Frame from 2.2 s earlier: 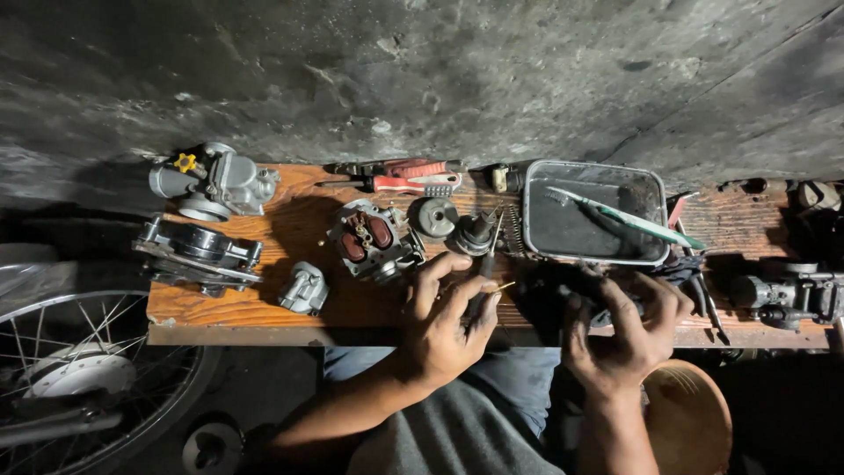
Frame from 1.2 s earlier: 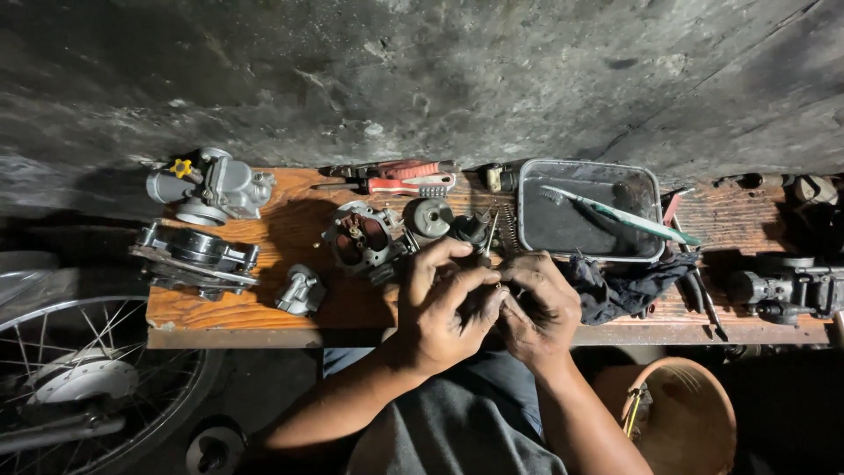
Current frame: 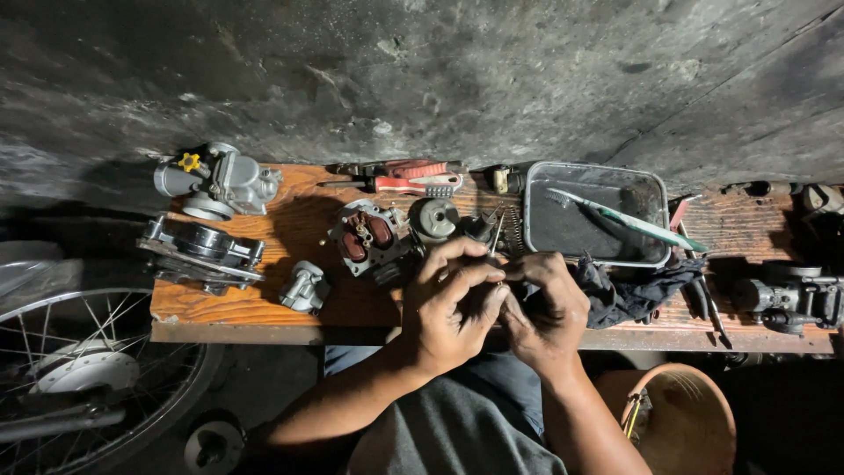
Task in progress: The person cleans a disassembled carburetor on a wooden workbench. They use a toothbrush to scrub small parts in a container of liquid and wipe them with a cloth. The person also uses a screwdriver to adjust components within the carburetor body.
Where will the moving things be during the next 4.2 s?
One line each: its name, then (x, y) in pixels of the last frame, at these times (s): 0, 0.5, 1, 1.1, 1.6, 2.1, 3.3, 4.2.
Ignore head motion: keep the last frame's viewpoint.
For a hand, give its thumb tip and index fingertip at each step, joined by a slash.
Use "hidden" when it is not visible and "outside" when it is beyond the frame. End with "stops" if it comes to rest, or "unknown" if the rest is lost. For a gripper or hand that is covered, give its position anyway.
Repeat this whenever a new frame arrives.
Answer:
left hand: (500, 285)/(500, 275) (498, 273)/(502, 245) (494, 279)/(494, 249) (491, 280)/(491, 251) (497, 279)/(498, 251) (498, 280)/(498, 256) (497, 295)/(474, 240) (496, 283)/(469, 234)
right hand: (499, 282)/(509, 277) (509, 296)/(526, 313) (497, 292)/(511, 262) (498, 292)/(510, 270) (501, 295)/(513, 285) (513, 282)/(520, 279) (513, 275)/(509, 278) (507, 291)/(499, 294)

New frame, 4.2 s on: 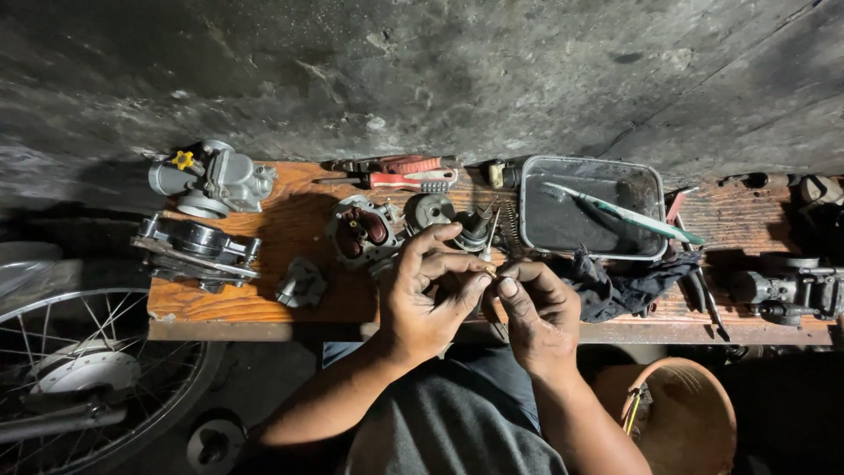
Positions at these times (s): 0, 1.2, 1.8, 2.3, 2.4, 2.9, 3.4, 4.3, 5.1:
dark cloth rag: (628, 284) (628, 284) (628, 284) (628, 284) (628, 284) (619, 283) (645, 284) (639, 286) (629, 280)
left hand: (490, 277)/(463, 229) (488, 273)/(463, 225) (488, 271)/(465, 227) (491, 282)/(485, 271) (488, 279)/(486, 270) (498, 272)/(493, 266) (501, 292)/(498, 271) (502, 286)/(495, 281) (491, 275)/(484, 273)
right hand: (502, 286)/(495, 289) (498, 271)/(485, 285) (501, 271)/(486, 286) (518, 285)/(508, 276) (562, 290)/(564, 283) (586, 279)/(603, 260) (525, 281)/(525, 276) (520, 261)/(522, 274) (502, 256)/(503, 266)

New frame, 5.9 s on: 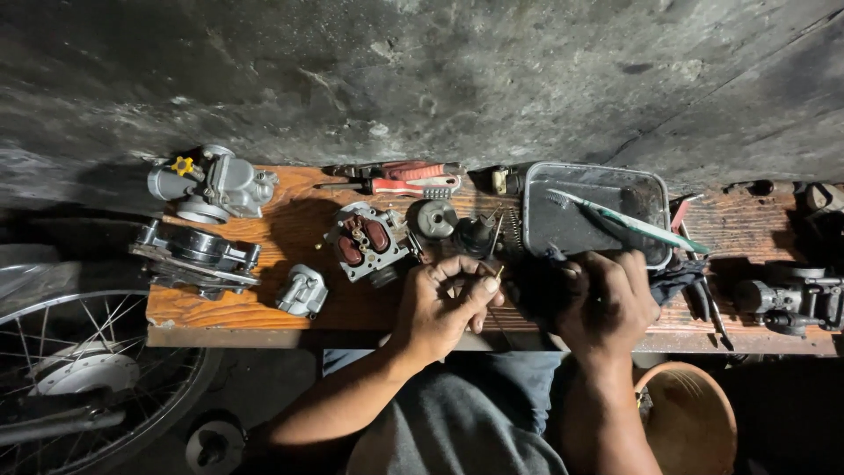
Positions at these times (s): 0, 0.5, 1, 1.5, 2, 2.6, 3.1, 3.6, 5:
dark cloth rag: (607, 280) (615, 280) (601, 310) stops
open carburetor body with red floats: (368, 243) (368, 243) (368, 243) (368, 243) (358, 251) (355, 250) (363, 247) (370, 246) (395, 238)
grey-handled screwdriver: (494, 241) (494, 241) (494, 241) (494, 241) (494, 241) (494, 241) (494, 241) (494, 241) (493, 191)
left hand: (501, 282)/(498, 280) (489, 276)/(490, 274) (487, 282)/(488, 277) (422, 311)/(428, 299) (357, 283)/(316, 250) (357, 288)/(322, 237) (356, 285)/(328, 229) (370, 279)/(331, 223) (392, 277)/(378, 198)
right hand: (568, 262)/(581, 259) (557, 290)/(569, 284) (488, 297)/(502, 291) (432, 275)/(434, 265) (378, 249)/(382, 241) (383, 254)/(378, 244) (414, 278)/(393, 253) (522, 346)/(481, 298) (505, 205)/(535, 145)

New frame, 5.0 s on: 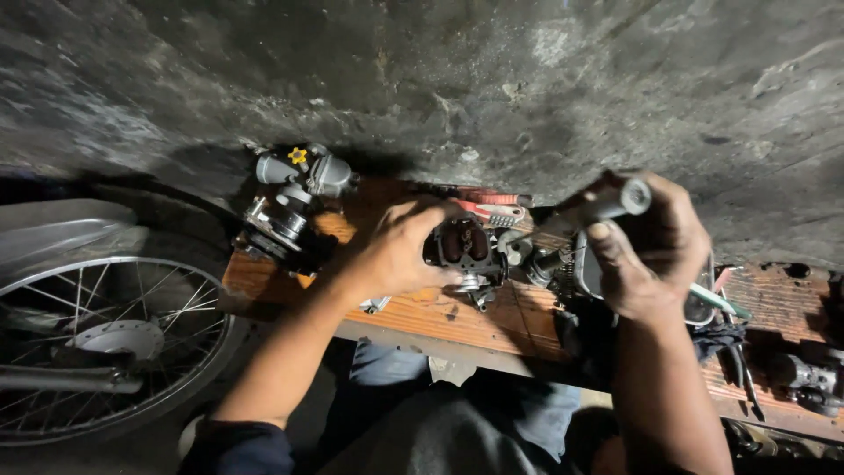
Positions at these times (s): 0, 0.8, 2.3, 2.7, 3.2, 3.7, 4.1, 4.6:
open carburetor body with red floats: (464, 249) (468, 252) (466, 247) (462, 248) (451, 239) stops
grey-handled screwdriver: (587, 215) (523, 156) (507, 194) (532, 203) (572, 209) (568, 223) (568, 223) (564, 229)
left hand: (462, 282)/(463, 210) (447, 296)/(460, 208) (450, 283)/(453, 207) (435, 292)/(422, 246) (449, 276)/(449, 205) (449, 278)/(457, 204) stops
right hand: (597, 228)/(631, 182) (529, 170)/(556, 113) (508, 215)/(526, 164) (541, 213)/(564, 172) (580, 215)/(616, 180) (570, 230)/(604, 204) (575, 226)/(593, 206) (568, 231)/(594, 207)

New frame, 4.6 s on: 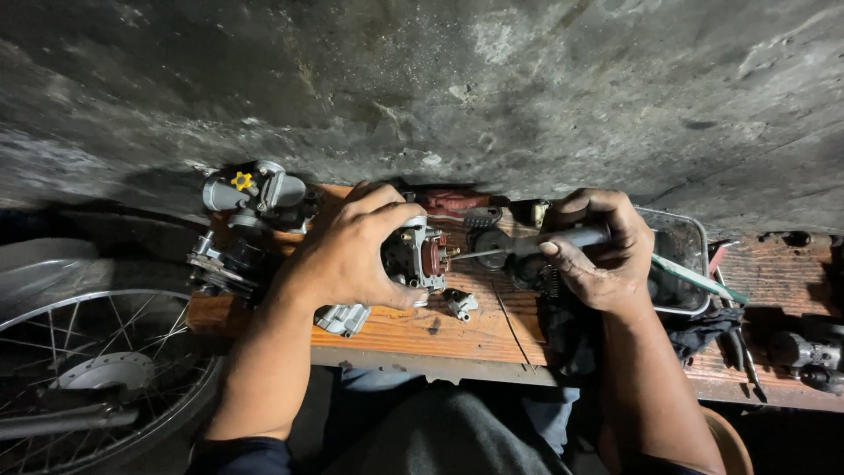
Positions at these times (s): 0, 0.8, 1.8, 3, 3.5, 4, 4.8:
right hand: (543, 241)/(570, 211) (547, 236)/(567, 210) (557, 248)/(572, 217) (549, 235)/(563, 220) (551, 244)/(580, 194) (551, 247)/(574, 203) (544, 253)/(555, 232)

